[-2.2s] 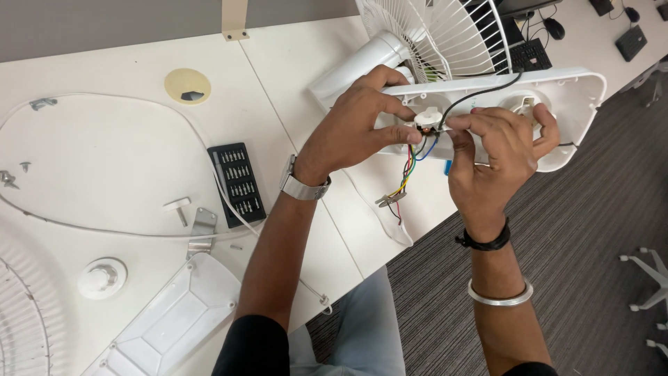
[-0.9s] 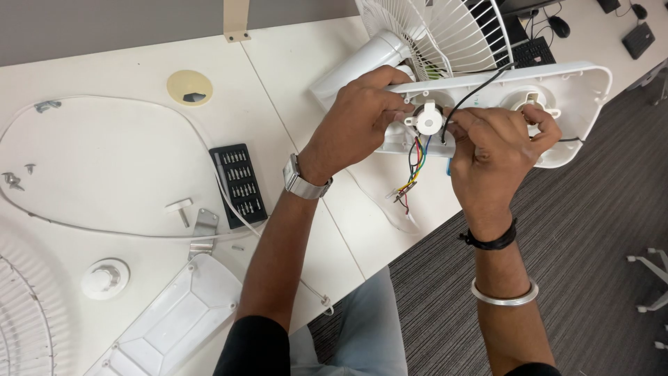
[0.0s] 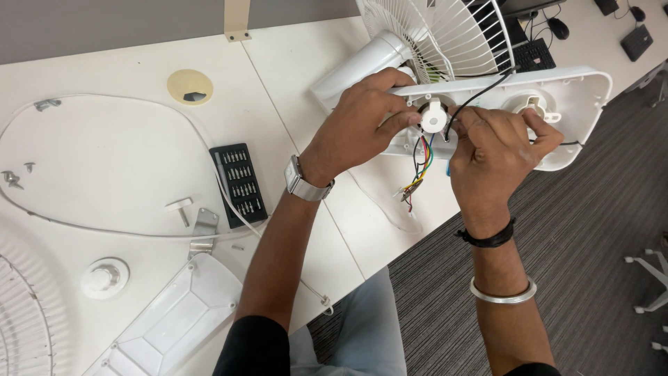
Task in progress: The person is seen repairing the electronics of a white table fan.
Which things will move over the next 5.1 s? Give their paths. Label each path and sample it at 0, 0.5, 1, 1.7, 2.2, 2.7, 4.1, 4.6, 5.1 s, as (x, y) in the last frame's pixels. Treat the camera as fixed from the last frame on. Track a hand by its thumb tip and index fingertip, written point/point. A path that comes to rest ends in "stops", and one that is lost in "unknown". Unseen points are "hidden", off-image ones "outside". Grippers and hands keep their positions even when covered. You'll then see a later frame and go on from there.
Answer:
round rotary switch with coloured wires: (433, 119) (426, 113) (426, 108) (425, 106) (426, 106) (427, 111) (432, 115) (431, 114) (435, 110)
left hand: (421, 122)/(416, 117) (434, 122)/(405, 110) (431, 121)/(413, 102) (433, 119)/(411, 101) (432, 122)/(405, 104) (435, 125)/(411, 106) (412, 111)/(413, 111) (406, 131)/(405, 105) (407, 110)/(397, 107)
right hand: (474, 117)/(456, 123) (471, 119)/(453, 119) (546, 105)/(589, 82) (556, 104)/(585, 84) (534, 130)/(602, 101) (458, 120)/(454, 116) (460, 122)/(458, 113) stops

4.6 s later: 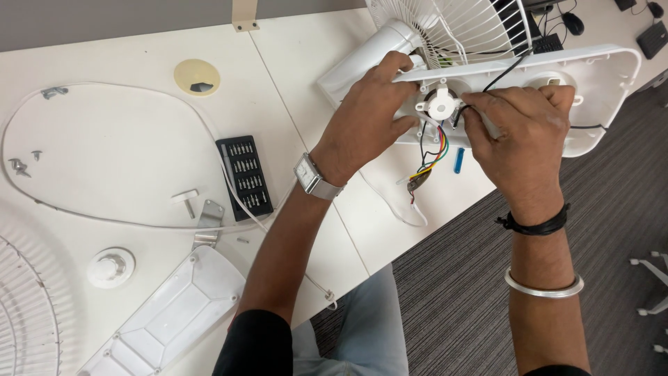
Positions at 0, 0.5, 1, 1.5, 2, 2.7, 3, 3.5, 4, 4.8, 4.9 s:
left hand: (415, 122)/(414, 96) (415, 101)/(405, 98) (414, 105)/(408, 98) (408, 102)/(414, 98) (412, 99)/(410, 103) (423, 128)/(415, 105) (452, 130)/(411, 112) (435, 115)/(414, 111) (435, 117)/(417, 109) (436, 109)/(415, 103) (436, 110)/(417, 100)
right hand: (469, 111)/(468, 103) (472, 112)/(471, 105) (475, 113)/(472, 107) (476, 112)/(471, 107) (475, 113)/(470, 111) (467, 112)/(470, 109) (468, 117)/(468, 110) (501, 125)/(492, 116) (523, 123)/(609, 90) (467, 130)/(472, 122) (465, 126)/(469, 121)

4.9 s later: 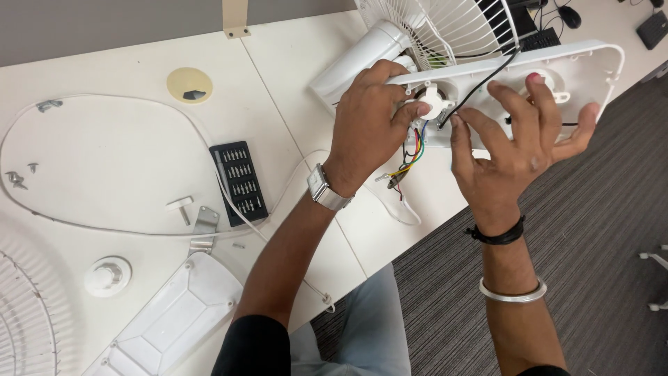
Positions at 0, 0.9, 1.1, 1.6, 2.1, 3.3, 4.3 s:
white table fan with open base: (464, 73) (468, 77) (468, 77) (475, 77) (460, 80) (462, 88) (460, 89)
round rotary switch with coloured wires: (431, 102) (432, 106) (437, 106) (442, 107) (438, 108) (438, 114) (435, 116)
left hand: (431, 110)/(412, 101) (434, 110)/(415, 100) (438, 113)/(418, 104) (441, 113)/(425, 100) (434, 116)/(415, 112) (435, 121)/(414, 117) (417, 120)/(413, 116)
right hand: (461, 125)/(465, 120) (406, 252)/(405, 244) (419, 246)/(416, 239) (395, 254)/(391, 248) (392, 252)/(388, 249) (475, 134)/(463, 135) (460, 124)/(460, 122)

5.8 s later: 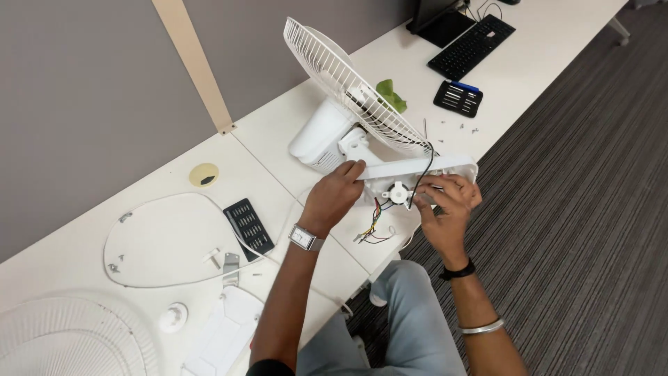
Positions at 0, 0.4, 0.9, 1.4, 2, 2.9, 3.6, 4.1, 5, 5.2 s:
white table fan with open base: (376, 141) (383, 148) (386, 157) (381, 165) (375, 166) (400, 181) (417, 185) (401, 181) (409, 176) (404, 174)
round rotary switch with coloured wires: (398, 193) (417, 229) (410, 242) (404, 251) (402, 246) (477, 277) (477, 277) (475, 233) (501, 223) (510, 215)
left hand: (354, 187)/(350, 192) (355, 199)/(358, 202) (352, 216)/(357, 219) (355, 234)/(363, 236) (347, 225)/(349, 212) (369, 239)/(371, 249) (378, 215)/(402, 208) (370, 217)/(401, 210) (387, 213)/(412, 203) (381, 213)/(405, 205)
right hand: (411, 197)/(417, 189) (419, 229)/(419, 224) (409, 243)/(410, 238) (407, 251)/(407, 248) (396, 256)/(400, 244) (440, 178)/(459, 154) (464, 184)/(491, 161) (437, 252)/(454, 224) (441, 257)/(458, 227) (451, 249)/(458, 223)

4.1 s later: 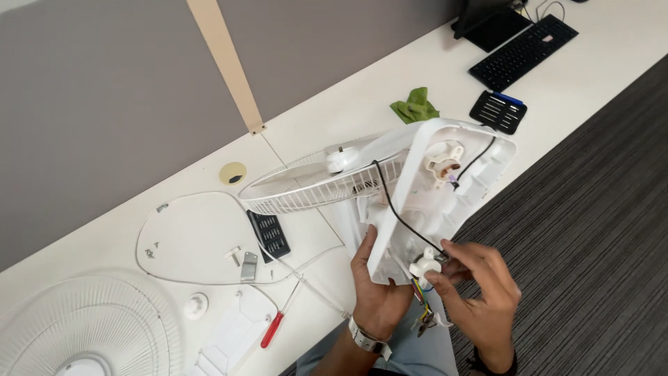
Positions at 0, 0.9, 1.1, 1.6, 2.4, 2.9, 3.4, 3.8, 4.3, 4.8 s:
white table fan with open base: (402, 193) (407, 189) (402, 187) (396, 194) (389, 200) (384, 203) stops
round rotary switch with coloured wires: (426, 269) (444, 262) (446, 258) (480, 175) (464, 164) (455, 165) (451, 168) (443, 169) (440, 173) (437, 177)
left hand: (370, 229)/(403, 221) (383, 227)/(411, 216) (378, 226)/(404, 218) (374, 230)/(396, 215) (372, 234)/(397, 218) (369, 242)/(390, 224) (368, 242)/(391, 225) (369, 242)/(390, 225) (367, 244)/(387, 229) (368, 245)/(390, 231)
right hand: (430, 269)/(449, 241) (431, 275)/(450, 246) (439, 268)/(447, 243) (470, 178)/(470, 157) (438, 189)/(458, 151) (433, 192)/(455, 156) (434, 193)/(465, 154) (429, 195)/(450, 159) (430, 199)/(452, 163) (431, 199)/(450, 167)

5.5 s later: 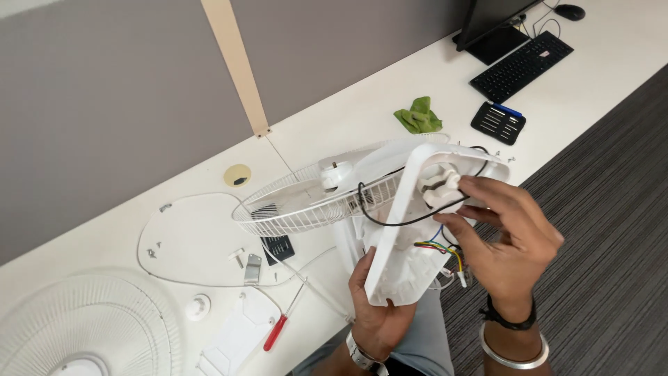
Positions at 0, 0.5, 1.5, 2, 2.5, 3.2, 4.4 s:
white table fan with open base: (395, 212) (394, 205) (396, 202) (383, 201) (388, 204) (383, 208) (380, 201)
round rotary switch with coloured wires: (444, 192) (446, 191) (397, 310) (364, 310) (366, 306) (389, 286) (376, 290)
left hand: (370, 251)/(390, 242) (365, 249)/(387, 243) (359, 254)/(393, 244) (356, 242)/(374, 227) (354, 238)/(379, 226) (352, 245)/(376, 235) (346, 240)/(375, 228)
right hand: (439, 211)/(460, 184) (437, 206)/(466, 179) (402, 312)/(421, 310) (481, 327)/(473, 323) (394, 341)/(403, 318) (462, 279)/(447, 267) (407, 334)/(418, 334)

